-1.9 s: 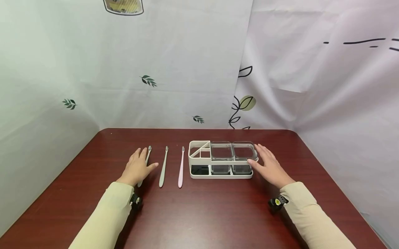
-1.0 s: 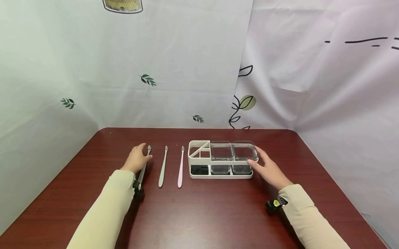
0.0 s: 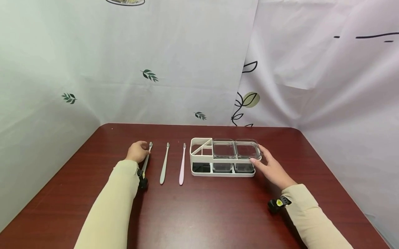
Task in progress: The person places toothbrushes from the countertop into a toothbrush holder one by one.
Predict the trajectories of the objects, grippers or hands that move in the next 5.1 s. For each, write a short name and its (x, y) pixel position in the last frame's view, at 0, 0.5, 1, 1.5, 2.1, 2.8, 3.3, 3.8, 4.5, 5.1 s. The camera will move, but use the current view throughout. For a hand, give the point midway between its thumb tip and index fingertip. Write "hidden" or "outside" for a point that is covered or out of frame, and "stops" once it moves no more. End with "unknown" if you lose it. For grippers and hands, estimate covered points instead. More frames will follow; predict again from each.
light gray toothbrush: (147, 162) (147, 161) (147, 160) (147, 161) (146, 157) (150, 147) (152, 144) (158, 140) (168, 133) (179, 129)
left hand: (143, 149) (144, 150) (144, 150) (145, 152) (142, 147) (145, 134) (147, 127) (152, 122) (160, 114) (168, 112)

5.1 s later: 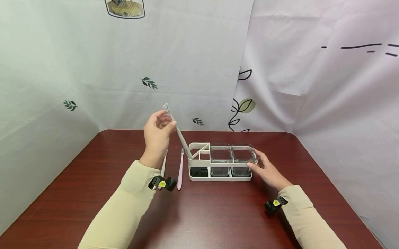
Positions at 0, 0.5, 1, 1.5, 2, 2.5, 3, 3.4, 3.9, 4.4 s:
light gray toothbrush: (178, 132) (188, 130) (197, 135) (202, 141) (205, 148) (206, 152) stops
left hand: (167, 117) (178, 117) (189, 122) (197, 130) (201, 135) (203, 139) (205, 142) (206, 141) (207, 141) (204, 139)

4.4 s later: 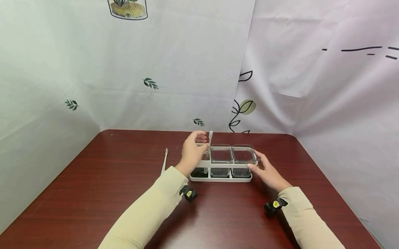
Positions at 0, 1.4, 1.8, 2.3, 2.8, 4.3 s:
left hand: (205, 139) (178, 133) (171, 135) (164, 139) (160, 144) (160, 154)

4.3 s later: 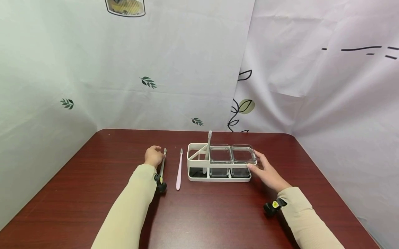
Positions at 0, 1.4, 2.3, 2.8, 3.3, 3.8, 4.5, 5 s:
pale green toothbrush: (162, 168) (162, 167) (160, 164) (160, 161) (160, 159) (163, 157) (168, 153) (174, 150)
left hand: (158, 154) (160, 154) (158, 152) (158, 150) (156, 146) (157, 139) (160, 134) (162, 131)

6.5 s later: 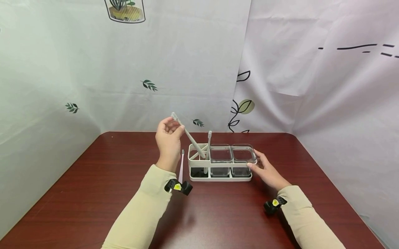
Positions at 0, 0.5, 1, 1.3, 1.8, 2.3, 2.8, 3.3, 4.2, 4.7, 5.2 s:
pale green toothbrush: (190, 136) (197, 140) (199, 143) (200, 146) (201, 149) (201, 150) stops
left hand: (176, 122) (187, 127) (193, 131) (194, 133) (196, 136) (197, 138) (198, 141) (198, 141) (192, 141) (183, 141) (180, 144)

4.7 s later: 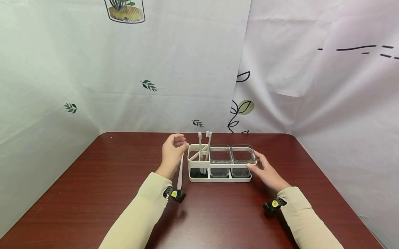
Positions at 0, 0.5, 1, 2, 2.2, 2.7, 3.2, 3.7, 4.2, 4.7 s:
left hand: (183, 141) (179, 145) (179, 147) (178, 154) stops

